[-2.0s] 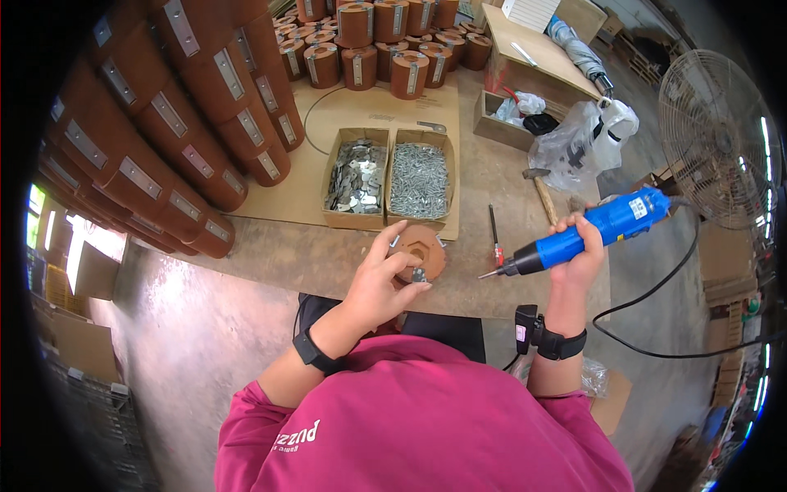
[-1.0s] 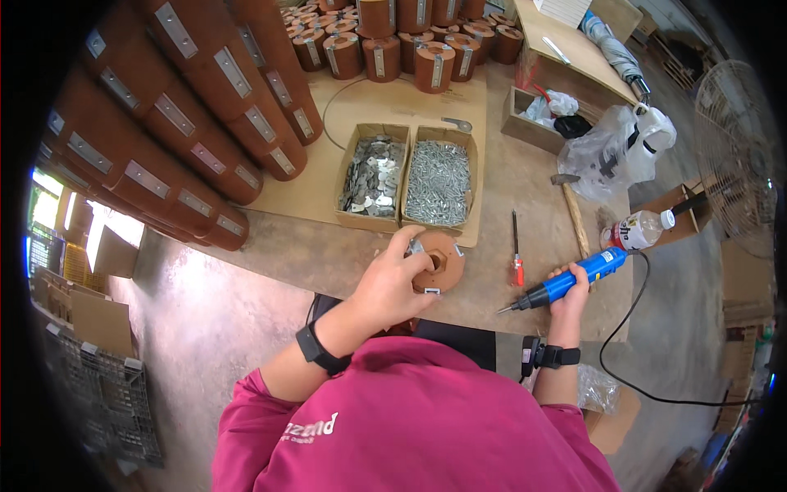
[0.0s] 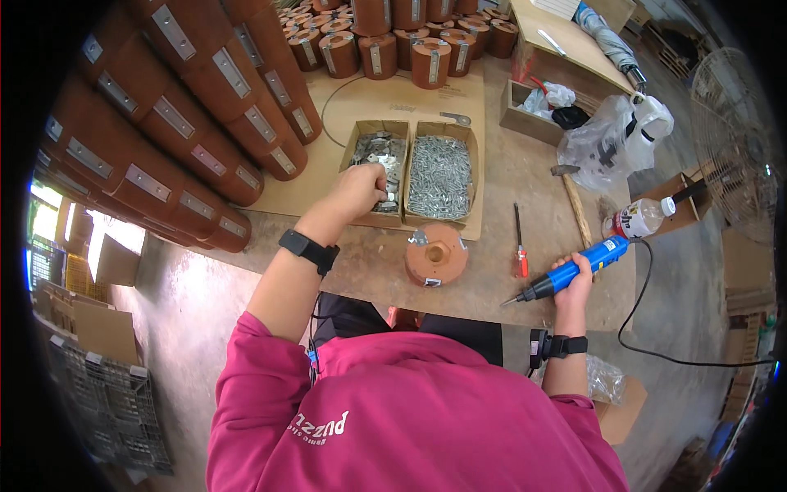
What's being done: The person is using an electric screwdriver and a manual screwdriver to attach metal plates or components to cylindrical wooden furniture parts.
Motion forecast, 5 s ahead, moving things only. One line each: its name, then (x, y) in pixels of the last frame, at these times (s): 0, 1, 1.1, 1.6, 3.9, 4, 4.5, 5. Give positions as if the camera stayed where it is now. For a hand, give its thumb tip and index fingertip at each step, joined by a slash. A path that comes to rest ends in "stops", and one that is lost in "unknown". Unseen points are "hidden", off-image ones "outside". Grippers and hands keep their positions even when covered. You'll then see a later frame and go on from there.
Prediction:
blue electric screwdriver: (575, 268) (574, 270) (574, 270) (574, 270) (576, 269) (577, 267) (650, 254) (633, 268)
small flat metal plate: (385, 196) hidden hidden hidden (435, 279) stops
left hand: (383, 197)/(378, 187) (432, 271)/(437, 264) (433, 275)/(440, 269) (426, 280)/(438, 264) (436, 206)/(435, 197) (437, 210)/(434, 201) (437, 191)/(434, 188) (426, 278)/(434, 273)
right hand: (576, 254)/(573, 256) (576, 253)/(573, 255) (576, 254)/(573, 255) (576, 253)/(573, 255) (574, 255)/(571, 256) (575, 255)/(573, 255) (638, 242)/(647, 207) (626, 282)/(665, 183)

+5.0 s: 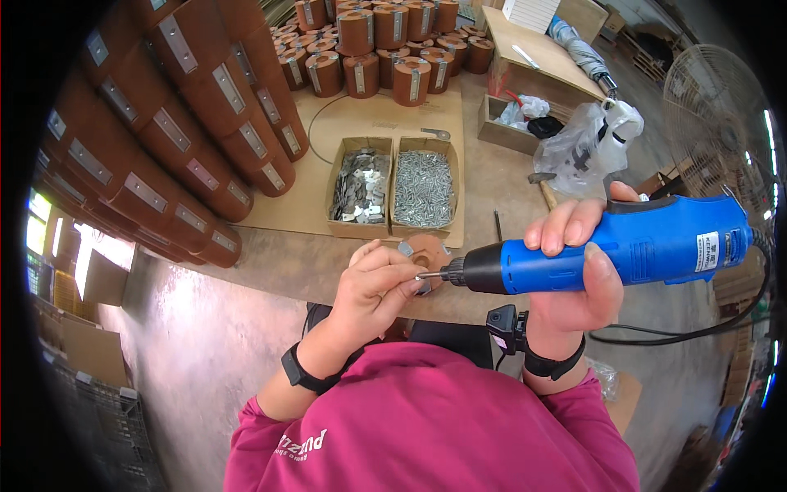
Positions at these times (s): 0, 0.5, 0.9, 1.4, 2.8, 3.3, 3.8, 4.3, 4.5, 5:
blue electric screwdriver: (603, 248) (612, 261) (588, 225) (555, 213) (518, 197) (591, 243) (563, 266) (548, 271) stops
small flat metal plate: (423, 288) (426, 288) (428, 288) (425, 287) (425, 285) (422, 282) (407, 266) (393, 249) stops
left hand: (414, 282)/(421, 277) (419, 294)/(423, 288) (415, 294)/(428, 280) (406, 297)/(425, 278) (436, 291)/(427, 268) (422, 293)/(424, 272) (414, 295)/(419, 263) (422, 291)/(410, 266) (422, 293)/(412, 263) (367, 217)/(369, 205)
right hand: (597, 259)/(626, 173) (586, 283)/(615, 179) (481, 250)/(525, 172) (439, 253)/(469, 189) (428, 246)/(449, 181) (591, 230)/(596, 212) (562, 252)/(560, 254) (549, 257)/(546, 259) (548, 256)/(547, 259) unknown

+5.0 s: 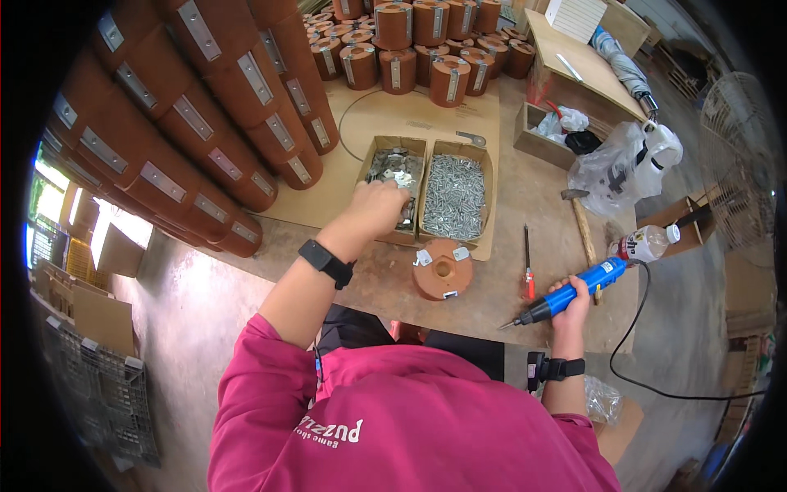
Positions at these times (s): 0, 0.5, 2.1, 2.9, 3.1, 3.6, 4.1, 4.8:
blue electric screwdriver: (572, 291) (570, 291) (572, 293) (573, 294) (572, 292) (588, 289) (665, 285) (635, 300)
small flat metal plate: hidden (410, 209) (443, 293) stops
small silver screw: hidden hidden hidden hidden hidden hidden (453, 200) (436, 289)
left hand: (396, 217)/(399, 206) (407, 215)/(406, 206) (442, 305)/(442, 284) (454, 247)/(449, 219) (450, 205)/(453, 192) (444, 217)/(445, 209) (450, 200)/(449, 197) (425, 295)/(426, 279)

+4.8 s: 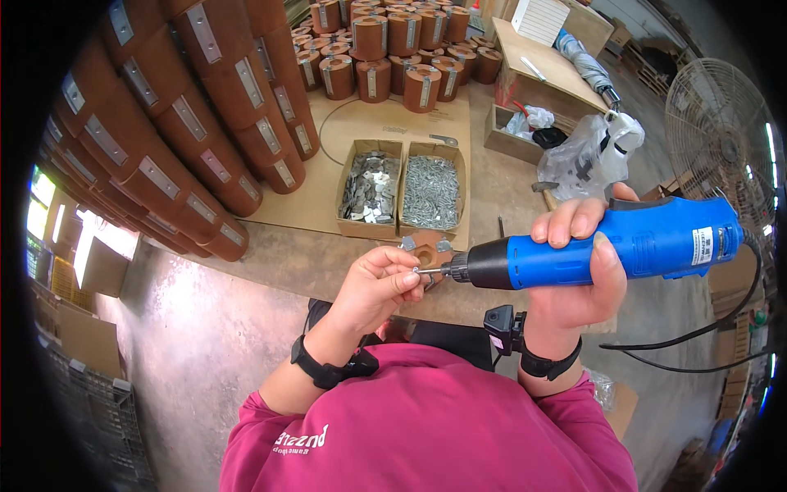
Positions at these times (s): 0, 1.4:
blue electric screwdriver: (603, 246) (543, 193)
left hand: (409, 277)/(409, 261) (415, 287)/(430, 269)
right hand: (603, 249)/(625, 175) (448, 232)/(481, 167)

